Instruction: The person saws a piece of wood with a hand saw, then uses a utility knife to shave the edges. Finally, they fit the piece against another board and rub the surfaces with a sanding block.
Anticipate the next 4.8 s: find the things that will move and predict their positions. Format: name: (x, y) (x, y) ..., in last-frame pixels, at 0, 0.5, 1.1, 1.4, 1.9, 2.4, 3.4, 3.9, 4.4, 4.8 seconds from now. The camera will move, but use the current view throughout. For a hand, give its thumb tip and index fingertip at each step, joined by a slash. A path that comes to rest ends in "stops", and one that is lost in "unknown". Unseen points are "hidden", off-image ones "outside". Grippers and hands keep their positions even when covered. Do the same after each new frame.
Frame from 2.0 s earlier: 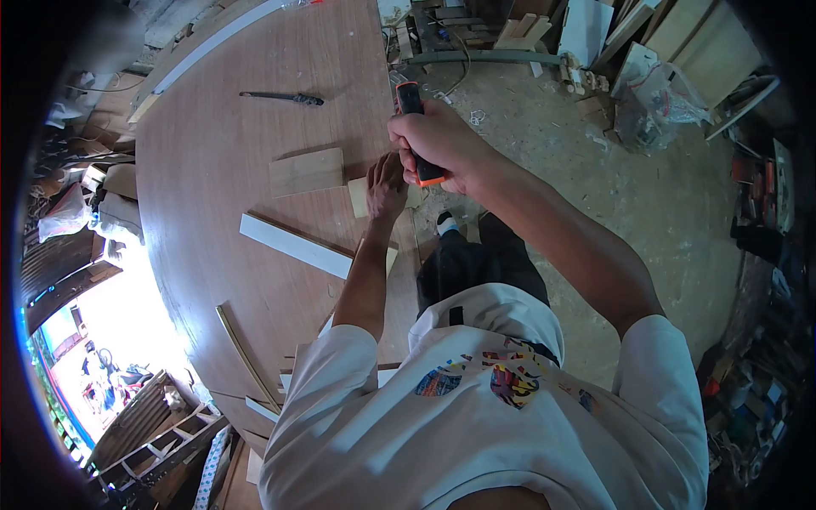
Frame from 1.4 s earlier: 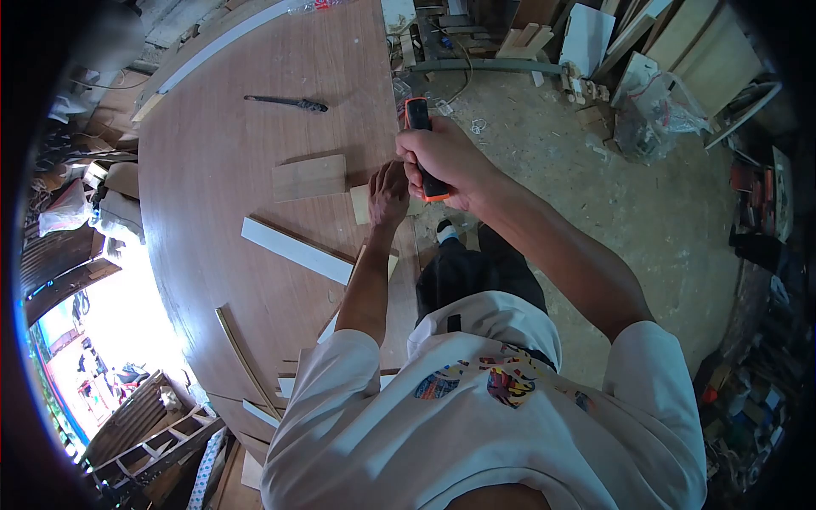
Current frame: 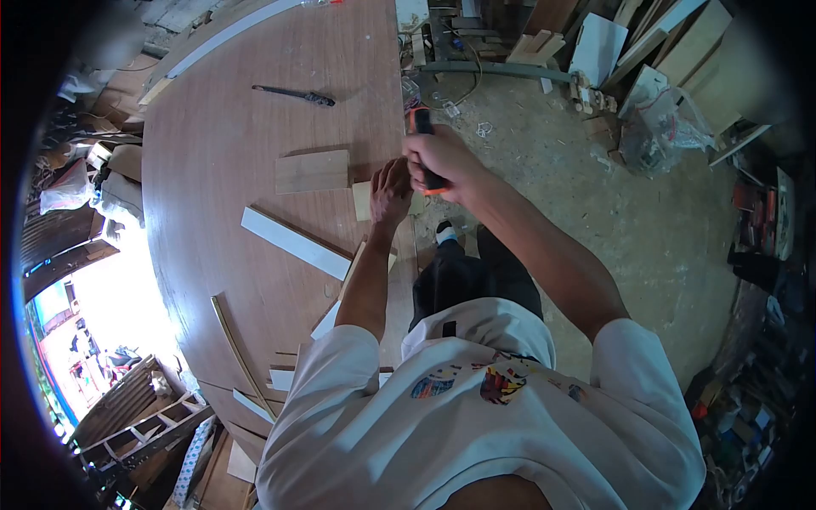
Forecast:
right hand: (404, 149)/(413, 152) (402, 148)/(411, 148) (394, 153)/(400, 156) (400, 152)/(408, 152) (409, 136)/(416, 137) (415, 132)/(424, 135) (425, 142)/(433, 145) (415, 138)/(422, 139) (427, 137)/(438, 139) (419, 138)/(429, 141)

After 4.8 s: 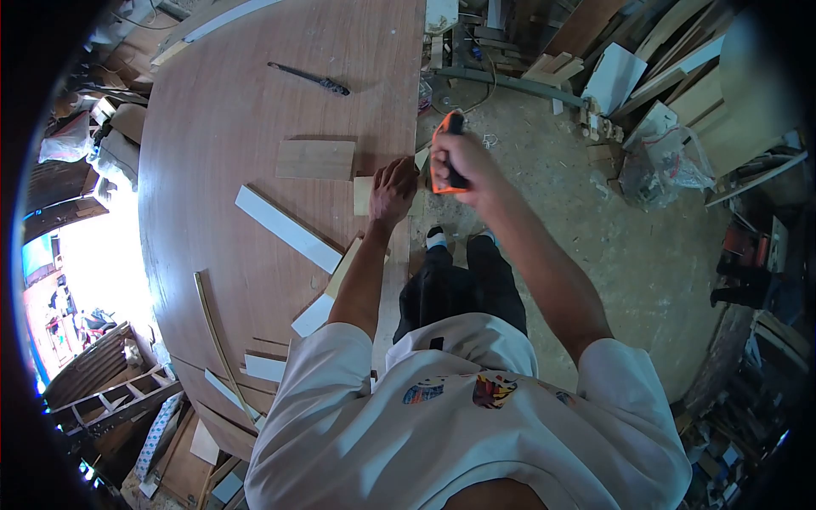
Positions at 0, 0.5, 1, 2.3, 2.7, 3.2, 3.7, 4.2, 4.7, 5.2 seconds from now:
hand saw with orange and black handle: (445, 156) (447, 157) (445, 159) (533, 236) (510, 236) (453, 194) (458, 205) (438, 181) (443, 174) (485, 194)
left hand: (415, 184)/(415, 170) (416, 184)/(415, 170) (417, 182)/(417, 170) (427, 196)/(414, 171) (417, 183)/(415, 169) (412, 191)/(413, 170) (413, 188)/(416, 171) (417, 186)/(415, 172) (414, 186)/(416, 172) (415, 222)/(415, 176)
right hand: (437, 142)/(446, 146) (441, 143)/(447, 146) (432, 147)/(441, 152) (521, 248)/(529, 243) (502, 233)/(508, 219) (450, 197)/(459, 189) (459, 196)/(471, 188) (422, 178)/(430, 176) (431, 169)/(439, 168) (476, 213)/(480, 202)

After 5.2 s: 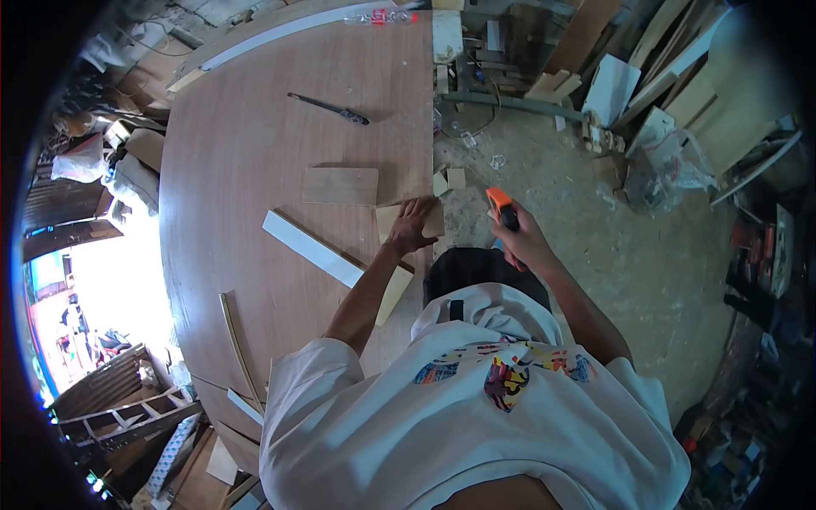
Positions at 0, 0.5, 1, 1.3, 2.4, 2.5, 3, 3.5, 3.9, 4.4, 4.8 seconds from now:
hand saw with orange and black handle: (502, 210) (453, 149) (394, 117) (387, 116) (390, 109) stops
pale rectangular wood piece: (398, 222) (379, 233) (366, 252) (371, 278) (315, 317) (312, 298) (346, 146) (452, 80) (506, 138) (499, 159) (477, 199)
wooden sanding block with reddish sandpaper: (340, 185) (340, 185) (340, 185) (340, 185) (331, 253) (321, 256) (346, 106) (480, 61) (522, 103) (524, 146) (538, 122)
left hand: (436, 241)/(435, 199) (339, 219)/(376, 194) (311, 263)/(334, 205) (332, 306)/(342, 251) (351, 308)/(294, 330) (349, 293)/(284, 311) (372, 173)/(310, 144) (467, 116)/(434, 62) (498, 169)/(480, 106) (499, 201)/(479, 132) (469, 198)/(498, 168)
right hand: (495, 228)/(498, 218) (476, 224)/(472, 195) (427, 182)/(408, 159) (416, 175)/(401, 158) (345, 256)/(299, 251) (341, 258)/(301, 255) (360, 89)/(348, 113) (507, 51)/(476, 58) (552, 112)/(522, 111) (549, 156)/(519, 149) (557, 198)/(560, 142)

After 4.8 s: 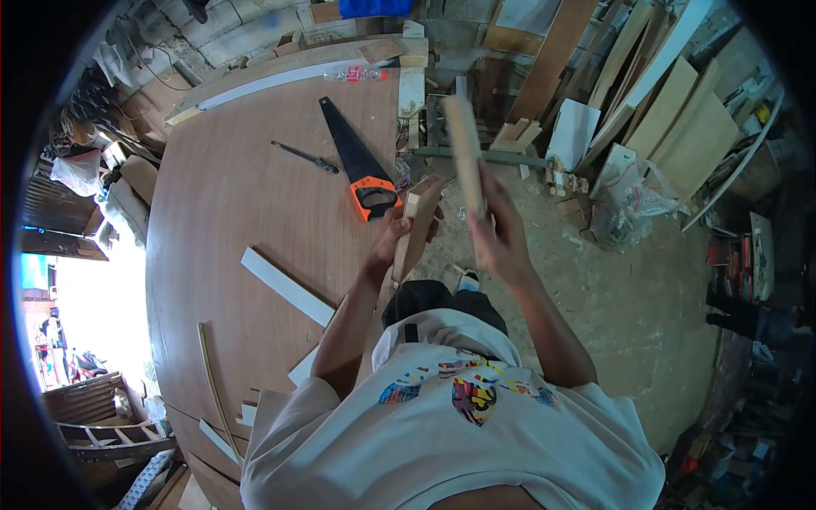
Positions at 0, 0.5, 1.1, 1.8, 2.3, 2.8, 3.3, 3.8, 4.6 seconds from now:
pale rectangular wood piece: (417, 227) (412, 248) (398, 245) (407, 255) (400, 245) (427, 258) (412, 262) (423, 247) (431, 234)
wooden sanding block with reddish sandpaper: (464, 156) (430, 175) (433, 171) (422, 169) (439, 160) (461, 153) (432, 179) (453, 153) (469, 157)
left hand: (406, 223)/(437, 201) (394, 217)/(430, 207) (375, 204)/(439, 225) (366, 214)/(440, 216) (372, 215)/(435, 225) (424, 258)/(441, 246) (418, 255)/(436, 225) (400, 234)/(448, 217) (427, 259)/(433, 221)
right hand: (473, 212)/(478, 167) (442, 236)/(446, 187) (448, 228)/(452, 184) (435, 229)/(439, 186) (443, 218)/(453, 178) (461, 198)/(468, 164) (463, 245)/(468, 196) (459, 205)/(467, 165) (481, 195)/(485, 168)

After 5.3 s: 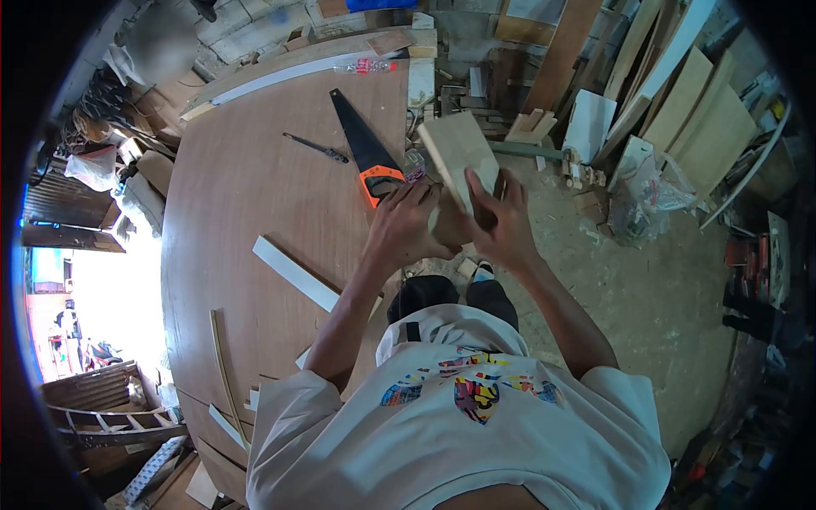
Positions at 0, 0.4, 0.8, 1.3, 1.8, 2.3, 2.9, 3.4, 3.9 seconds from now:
pale rectangular wood piece: (450, 223) (461, 218) (459, 223) (428, 211) (424, 214) (436, 246) (435, 223) (445, 246) (433, 212)
wooden sanding block with reddish sandpaper: (460, 159) (472, 135) (466, 143) (495, 194) (478, 203) (441, 175) (450, 131) (438, 140) (450, 130)
left hand: (447, 253)/(438, 184) (455, 252)/(444, 190) (453, 255)/(440, 195) (444, 214)/(406, 178) (400, 198)/(430, 185) (403, 197)/(440, 178) (397, 192)/(433, 183) (408, 195)/(431, 182) (419, 204)/(437, 202)
right hand: (467, 216)/(470, 175) (467, 175)/(478, 142) (460, 191)/(471, 153) (508, 196)/(498, 192) (497, 208)/(477, 204) (448, 244)/(460, 191) (450, 186)/(463, 145) (441, 195)/(450, 158) (459, 172)/(464, 143)

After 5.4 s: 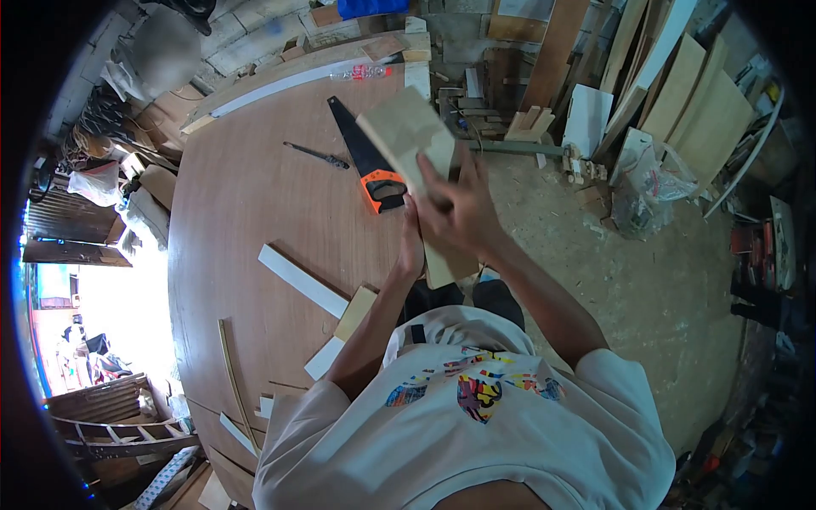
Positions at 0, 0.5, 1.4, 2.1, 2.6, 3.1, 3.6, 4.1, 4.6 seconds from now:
pale rectangular wood piece: (445, 255) (438, 228) (433, 260) (396, 230) (417, 206) (416, 230) (422, 217) (414, 209) (420, 211)
wooden sanding block with reddish sandpaper: (411, 143) (457, 121) (415, 167) (548, 303) (521, 235) (410, 162) (401, 140) (469, 125) (430, 116)
left hand: (401, 200)/(423, 183) (405, 206)/(438, 199) (406, 215)/(433, 199) (345, 201)/(420, 186) (404, 222)/(420, 192) (418, 223)/(420, 193) (422, 212)/(424, 177) (379, 212)/(407, 196) (399, 212)/(416, 196)
right hand: (421, 205)/(422, 165) (454, 162)/(466, 133) (435, 237)/(437, 187) (543, 290)/(543, 302) (526, 239)/(524, 234) (441, 227)/(438, 176) (434, 206)/(432, 155) (473, 156)/(480, 132) (445, 183)/(450, 130)

